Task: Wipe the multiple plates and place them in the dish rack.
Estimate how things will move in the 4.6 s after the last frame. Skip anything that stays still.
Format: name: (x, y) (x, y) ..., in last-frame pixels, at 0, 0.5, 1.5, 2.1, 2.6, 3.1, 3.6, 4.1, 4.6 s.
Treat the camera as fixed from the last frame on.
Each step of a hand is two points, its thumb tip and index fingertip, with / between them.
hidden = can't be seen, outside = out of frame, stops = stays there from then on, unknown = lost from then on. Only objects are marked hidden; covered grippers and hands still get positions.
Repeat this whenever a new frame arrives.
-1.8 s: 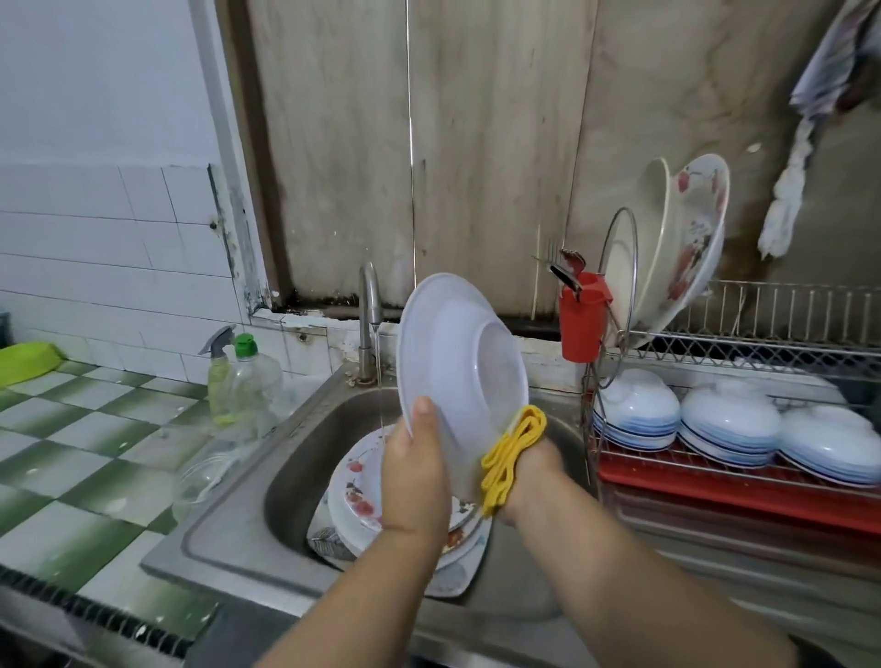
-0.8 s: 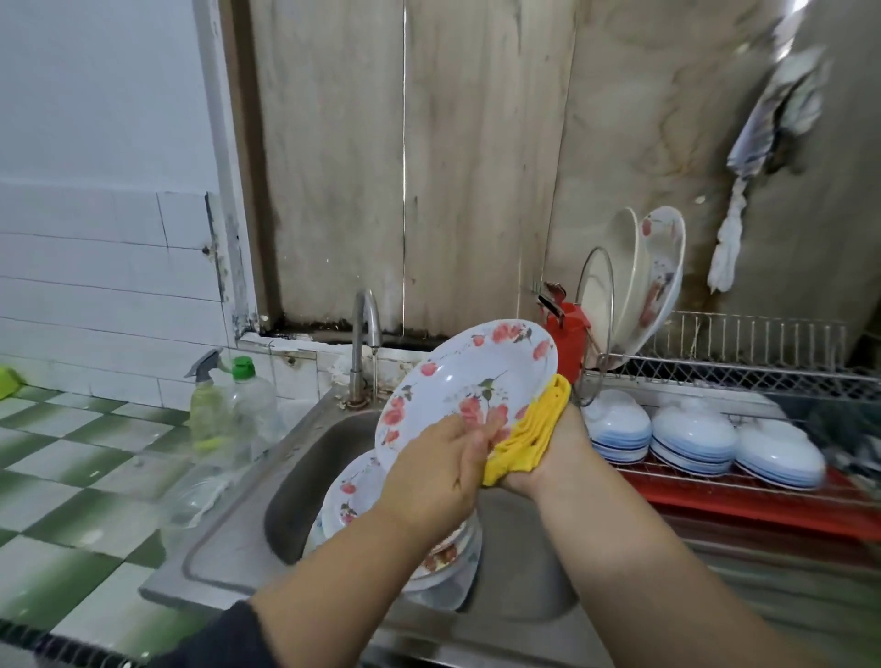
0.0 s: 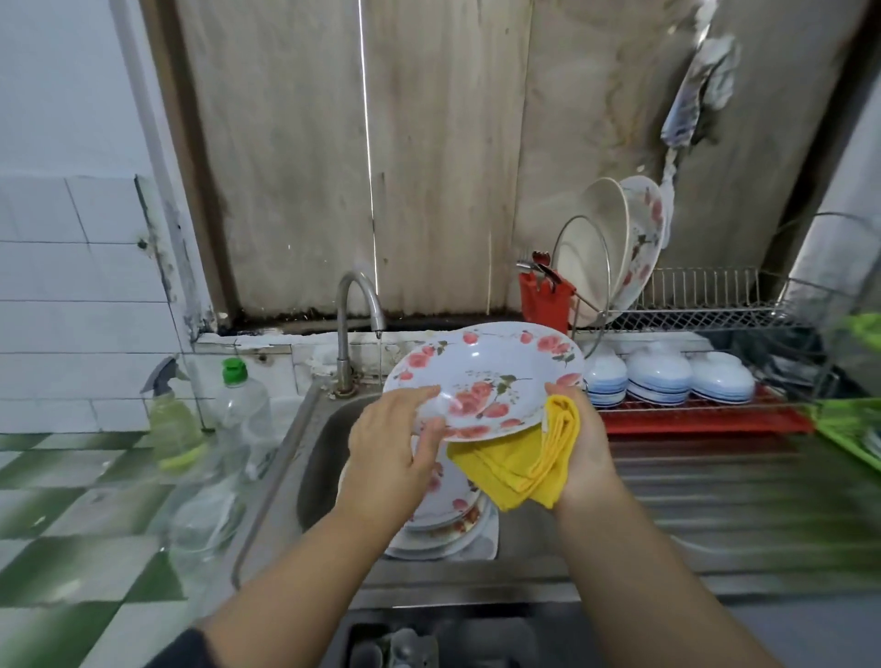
yellow cloth: (523, 459) (528, 484) (612, 314) (632, 230) (616, 246) (610, 249) (611, 256) (643, 268) (575, 354)
white deep plate with red roses: (485, 381) (500, 376) (831, 270) (728, 216) (667, 230) (659, 224) (656, 241) (663, 229) (663, 229)
left hand: (444, 412)/(443, 392) (496, 435)/(508, 437) (571, 269)/(561, 280) (606, 178)/(586, 172) (591, 198)/(568, 195) (585, 203)/(563, 199) (585, 209)/(567, 207) (620, 225)/(610, 215) (561, 307)/(586, 312)
right hand: (534, 377)/(506, 365) (552, 390)/(508, 367) outside/(845, 272) (723, 214)/(710, 216) (659, 235)/(655, 234) (651, 228)/(649, 230) (642, 254)/(634, 251) (666, 224)/(658, 205) (572, 326)/(569, 294)

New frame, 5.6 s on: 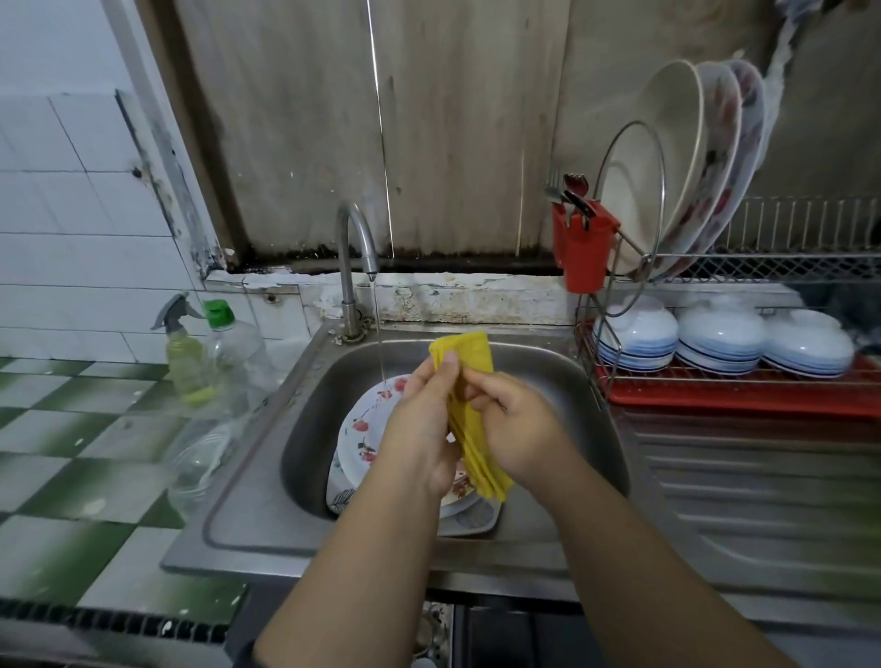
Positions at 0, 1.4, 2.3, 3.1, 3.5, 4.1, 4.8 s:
yellow cloth: (469, 410) (440, 398) (464, 421) (466, 421) (469, 413) (482, 408) (476, 384)
white deep plate with red roses: (379, 430) (379, 430) (403, 429) (403, 426) (409, 411) (430, 384) (478, 423)
left hand: (453, 350)/(465, 352) (401, 353)/(406, 360) (387, 456)/(341, 461) (378, 442)/(349, 439) (398, 419)/(388, 397) (428, 359)/(436, 336) (411, 395)/(450, 403)
right hand: (478, 393)/(451, 364) (468, 360)/(427, 375) (471, 416)/(459, 411) (474, 413)/(463, 407) (476, 410)/(466, 401) (486, 403)/(478, 392) (448, 415)/(470, 375)

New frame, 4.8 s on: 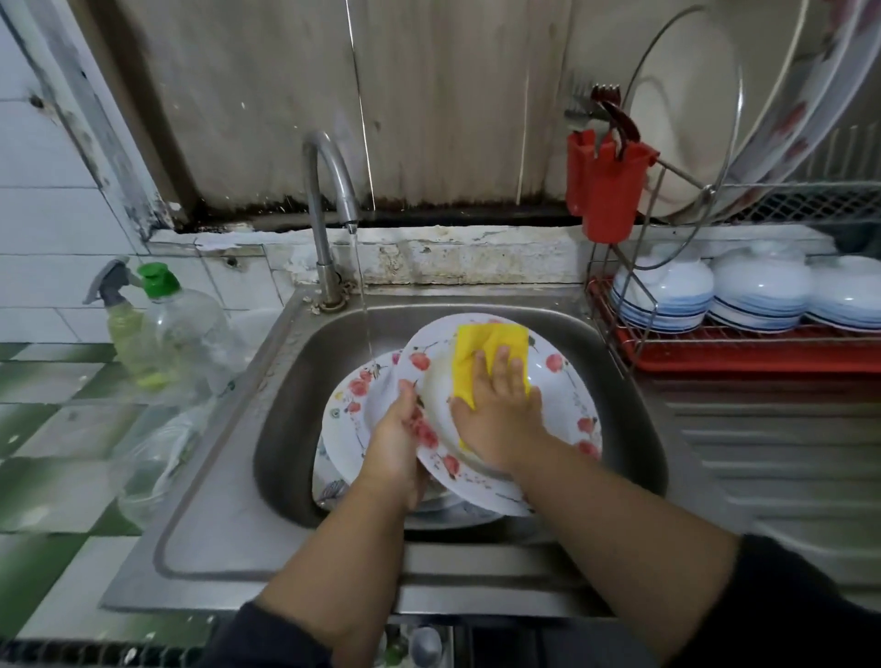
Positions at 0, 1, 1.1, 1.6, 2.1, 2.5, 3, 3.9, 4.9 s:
yellow cloth: (485, 361) (493, 387) (491, 366) (473, 356) (490, 376) (517, 342) (540, 321) (530, 333) (626, 368)
white deep plate with red roses: (496, 410) (461, 404) (464, 408) (490, 407) (476, 340) (532, 295) (561, 261) (547, 284) (475, 363)
left hand: (410, 379)/(458, 387) (378, 380)/(415, 374) (384, 378)/(421, 377) (400, 372)/(440, 373) (394, 308)/(439, 313) (470, 289)/(508, 295) (517, 256)/(531, 260) (434, 251)/(470, 253) (373, 364)/(369, 366)
right hand: (453, 398)/(475, 350) (493, 422)/(488, 389) (469, 404)/(474, 365) (484, 392)/(473, 328) (505, 411)/(478, 352) (544, 399)/(518, 298) (530, 372)/(498, 275) (591, 379)/(524, 310) (613, 314)/(592, 312)

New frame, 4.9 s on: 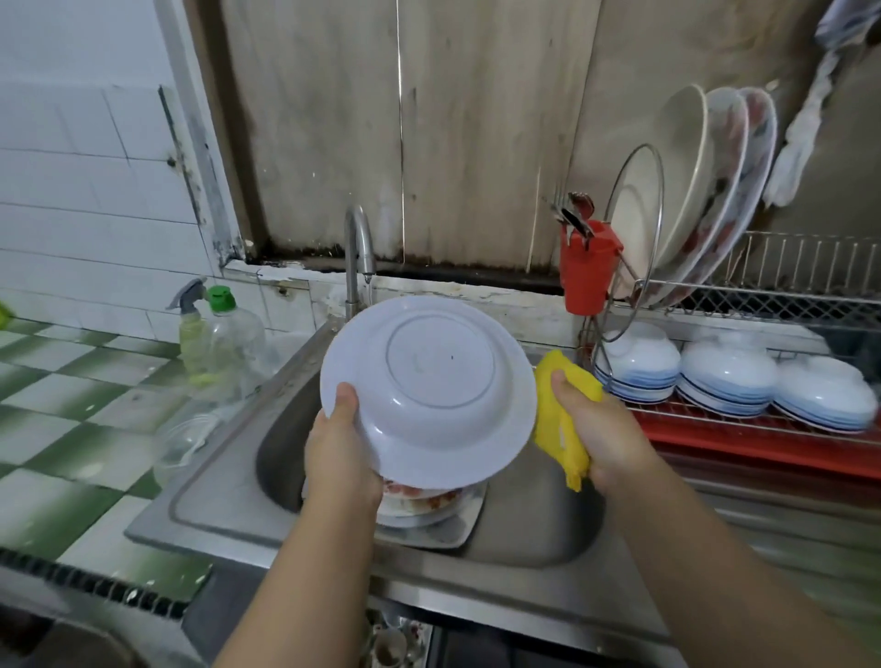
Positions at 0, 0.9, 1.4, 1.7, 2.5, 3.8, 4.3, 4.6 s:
yellow cloth: (562, 416) (450, 355) (495, 347) (500, 394) (518, 341) (503, 382) (526, 439) (515, 473)
white deep plate with red roses: (428, 390) (442, 424) (445, 416) (417, 384) (432, 384) (472, 328) (486, 366) (504, 388)
left hand: (351, 379)/(351, 382) (360, 349)/(390, 365) (347, 337)/(373, 353) (315, 360)/(339, 364) (356, 322)/(379, 352) (454, 355)/(494, 381) (474, 401)/(514, 411) (427, 430)/(435, 444)
right hand: (552, 369)/(542, 365) (440, 371)/(430, 328) (472, 331)/(460, 307) (478, 388)/(479, 348) (496, 288)/(487, 316) (505, 323)/(468, 347) (563, 342)/(491, 358) (591, 387)/(518, 379)

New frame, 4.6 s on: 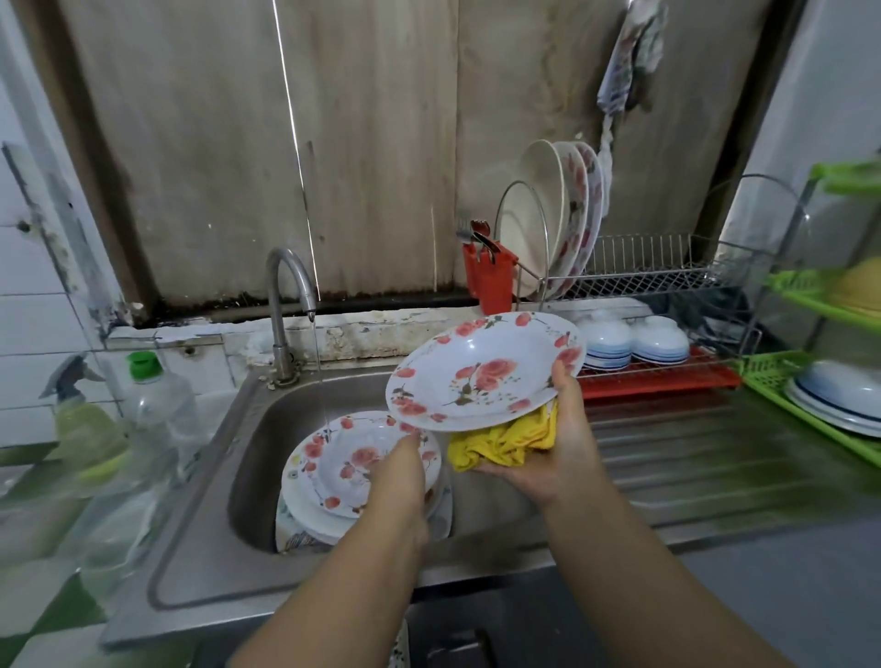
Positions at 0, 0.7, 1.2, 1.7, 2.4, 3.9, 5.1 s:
yellow cloth: (504, 438) (560, 431) (602, 340) (594, 206) (558, 196) (571, 218) (399, 428)
white deep plate with red roses: (485, 372) (601, 337) (755, 269) (707, 186) (606, 196) (602, 277) (602, 277)
left hand: (416, 431)/(421, 445) (515, 373)/(542, 370) (572, 284)/(583, 287) (565, 124)/(574, 157) (538, 119)/(540, 144) (527, 159)/(542, 182) (320, 471)/(298, 480)
right hand: (545, 356)/(486, 367) (676, 358)/(603, 350) outside/(797, 275) (758, 158)/(733, 175) (627, 164)/(606, 191) (603, 199)/(584, 213) (400, 417)/(396, 414)

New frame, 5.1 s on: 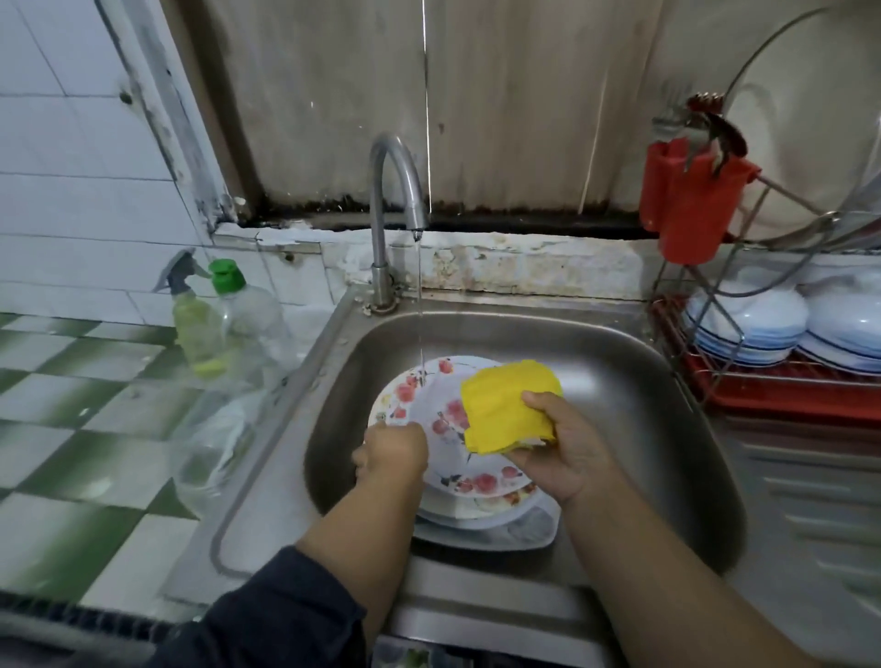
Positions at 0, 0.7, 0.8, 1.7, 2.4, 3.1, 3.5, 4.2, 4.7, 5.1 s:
yellow cloth: (509, 405) (503, 421) (504, 421) (526, 412) (538, 400) (550, 373) (541, 453) (530, 373) (496, 368) (551, 420)
white deep plate with red roses: (452, 424) (451, 423) (451, 423) (465, 411) (476, 378) (535, 426) (513, 419) (519, 422) (535, 427) (520, 383)
right hand: (514, 394)/(507, 384) (505, 414)/(501, 401) (504, 415)/(503, 401) (531, 401)/(531, 396) (547, 393)/(542, 385) (504, 391)/(536, 367) (555, 436)/(554, 460) (518, 409)/(507, 378) (496, 406)/(493, 352) (574, 468)/(539, 395)

